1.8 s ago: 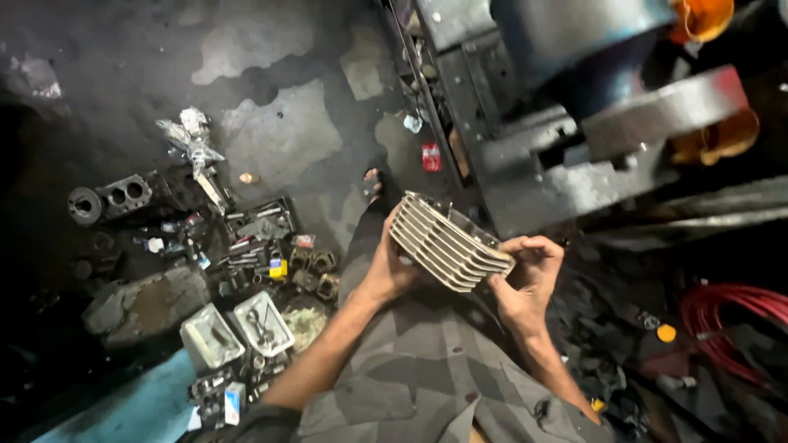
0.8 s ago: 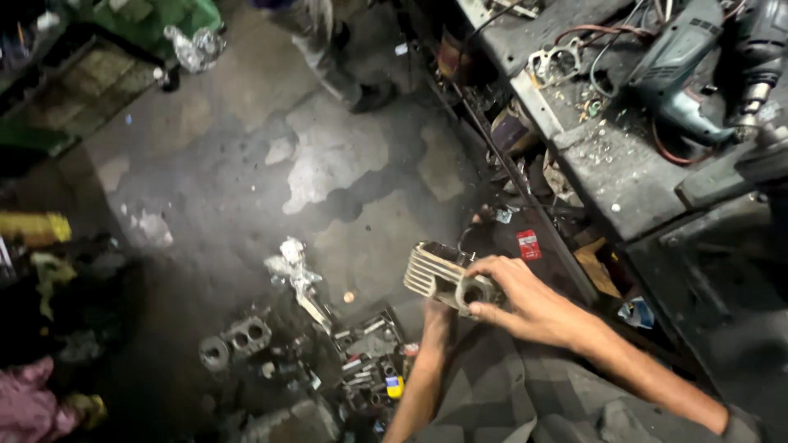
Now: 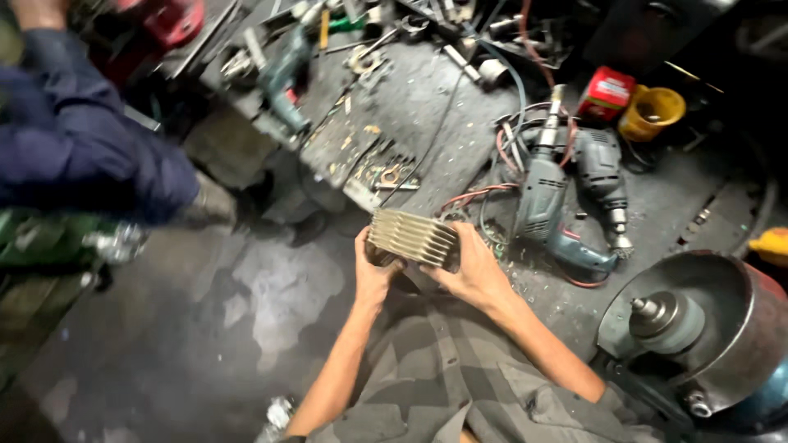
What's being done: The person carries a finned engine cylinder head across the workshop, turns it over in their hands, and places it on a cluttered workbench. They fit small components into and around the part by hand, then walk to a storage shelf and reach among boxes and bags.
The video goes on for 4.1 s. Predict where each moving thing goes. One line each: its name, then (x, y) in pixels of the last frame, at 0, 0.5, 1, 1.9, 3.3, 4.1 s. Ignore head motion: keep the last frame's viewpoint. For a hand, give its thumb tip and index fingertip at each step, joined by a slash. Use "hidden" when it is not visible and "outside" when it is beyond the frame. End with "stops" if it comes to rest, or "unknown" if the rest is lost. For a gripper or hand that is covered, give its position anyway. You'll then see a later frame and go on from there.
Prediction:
finned engine cylinder head: (414, 240) (446, 223) (451, 224) (453, 223) (457, 235) (457, 237)
left hand: (406, 262)/(377, 226) (432, 211)/(414, 178) (440, 212)/(438, 177) (438, 210)/(452, 175) (437, 227)/(436, 196) (436, 228)/(432, 197)
right hand: (428, 273)/(447, 223) (479, 238)/(482, 213) (652, 34)/outside (512, 241)/(530, 229) (451, 259)/(505, 227) (434, 260)/(439, 250)

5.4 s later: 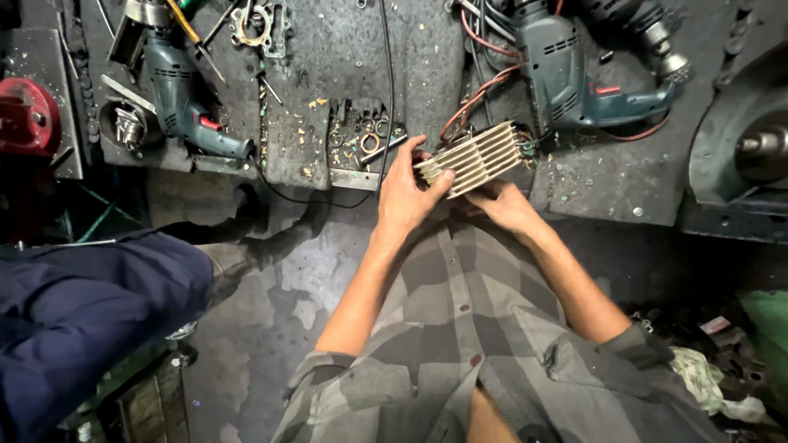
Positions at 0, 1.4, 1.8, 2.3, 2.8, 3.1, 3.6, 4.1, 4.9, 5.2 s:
finned engine cylinder head: (472, 161) (467, 157) (430, 175) (427, 175) (429, 171) (424, 187) stops
left hand: (451, 174)/(421, 138) (451, 193)/(436, 139) (433, 167)/(446, 113) (404, 161)/(401, 152) (429, 205)/(431, 192) (426, 223)/(426, 211) (411, 223)/(410, 214) stops
right hand: (467, 194)/(461, 187) (480, 185)/(493, 114) (455, 182)/(468, 156) (457, 172)/(454, 172) (445, 171)/(431, 149) (438, 202)/(419, 182) (434, 223)/(424, 215) (429, 220)/(418, 204) stops

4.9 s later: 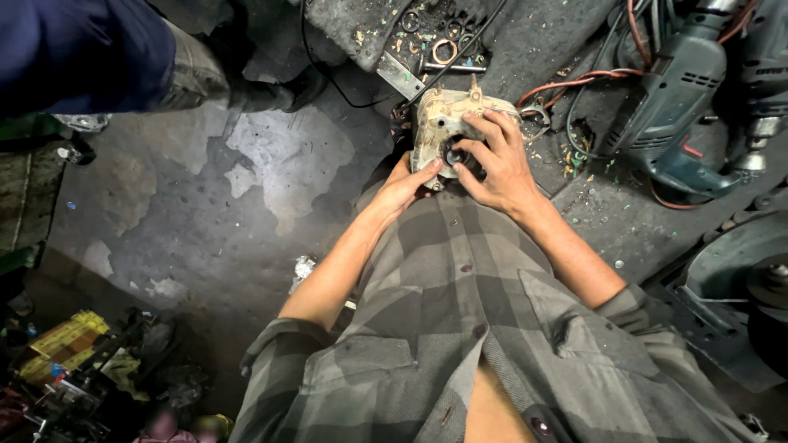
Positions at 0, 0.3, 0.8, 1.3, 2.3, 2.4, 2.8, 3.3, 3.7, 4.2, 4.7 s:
finned engine cylinder head: (464, 138) (465, 137) (464, 135) (466, 134) (509, 127) (508, 125) (510, 123) (507, 125) (504, 123) (502, 120) (504, 116)
black power cord: (495, 12) (495, 12) (495, 12) (495, 12) (495, 12) (495, 12) (495, 12) (495, 12) (495, 12) outside outside
left hand: (437, 160)/(434, 153) (437, 159)/(434, 152) (437, 157)/(437, 145) (437, 152)/(435, 137) (464, 167)/(475, 77) (457, 168)/(474, 73) (455, 166)/(480, 69) (457, 165)/(474, 83) (437, 123)/(457, 83) (434, 78)/(429, 64) outside
right hand: (459, 168)/(460, 149) (458, 166)/(460, 148) (462, 166)/(462, 147) (513, 119)/(528, 102) (558, 116)/(564, 109) (588, 109)/(594, 103) (753, 80)/outside (637, 90)/(642, 72) (533, 133)/(551, 93) (532, 128)/(545, 87) (532, 117)/(541, 81)

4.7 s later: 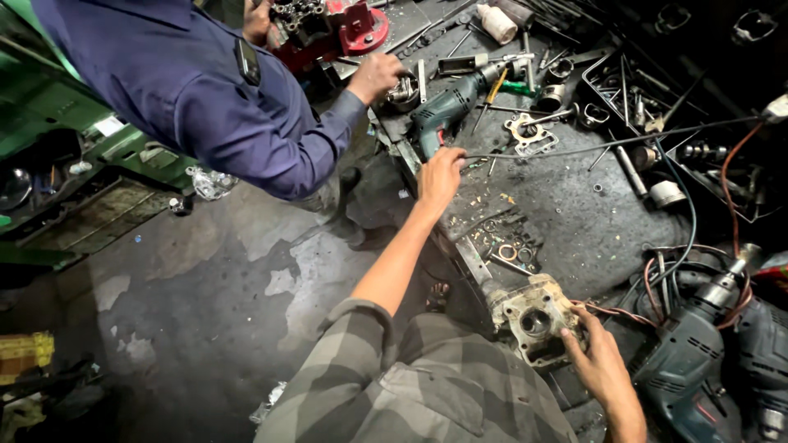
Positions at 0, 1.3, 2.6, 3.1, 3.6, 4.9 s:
finned engine cylinder head: (539, 321) (537, 323) (595, 250) (595, 250) (594, 244) (594, 244)
black power cord: (554, 154) (548, 174) stops
left hand: (463, 159)/(465, 153) (491, 335)/(516, 287) (554, 266)/(560, 226) (481, 225)/(482, 219) (470, 235)/(470, 230) (465, 242)/(469, 239)
right hand: (563, 332)/(574, 308) (567, 333)/(579, 329) (612, 257)/(646, 244) (602, 262)/(636, 246) (584, 260)/(625, 248) (582, 251)/(626, 239)

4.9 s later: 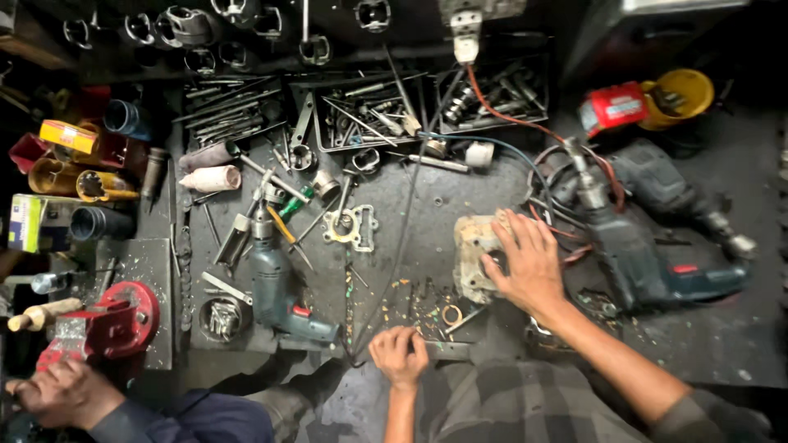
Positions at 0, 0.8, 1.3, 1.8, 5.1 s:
left hand: (413, 332)/(412, 330) (394, 319)/(382, 311) (398, 325)/(400, 325) (404, 319)/(401, 315) outside
right hand: (485, 259)/(496, 220) (482, 247)/(486, 220) (496, 239)/(490, 223) (498, 240)/(501, 216) (499, 241)/(512, 210)

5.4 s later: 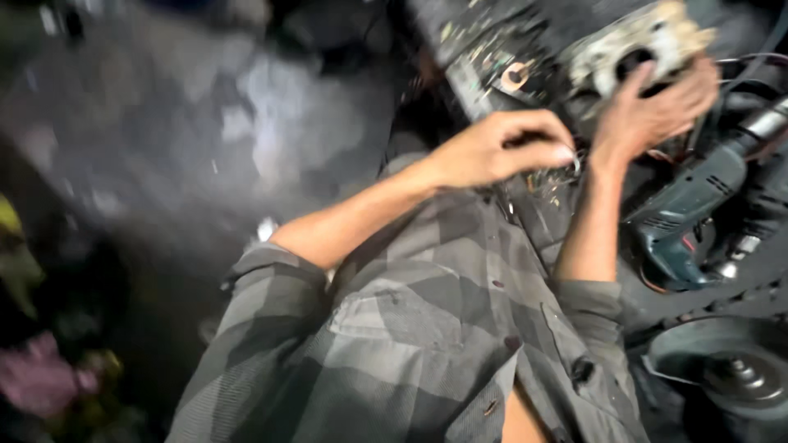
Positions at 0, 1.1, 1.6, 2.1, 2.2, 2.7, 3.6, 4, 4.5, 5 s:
left hand: (569, 156)/(579, 153) (391, 262)/(394, 241) (362, 252)/(368, 234) (414, 229)/(416, 213) (432, 222)/(434, 206) (558, 189)/(560, 168) (488, 98)/(507, 85) outside outside outside

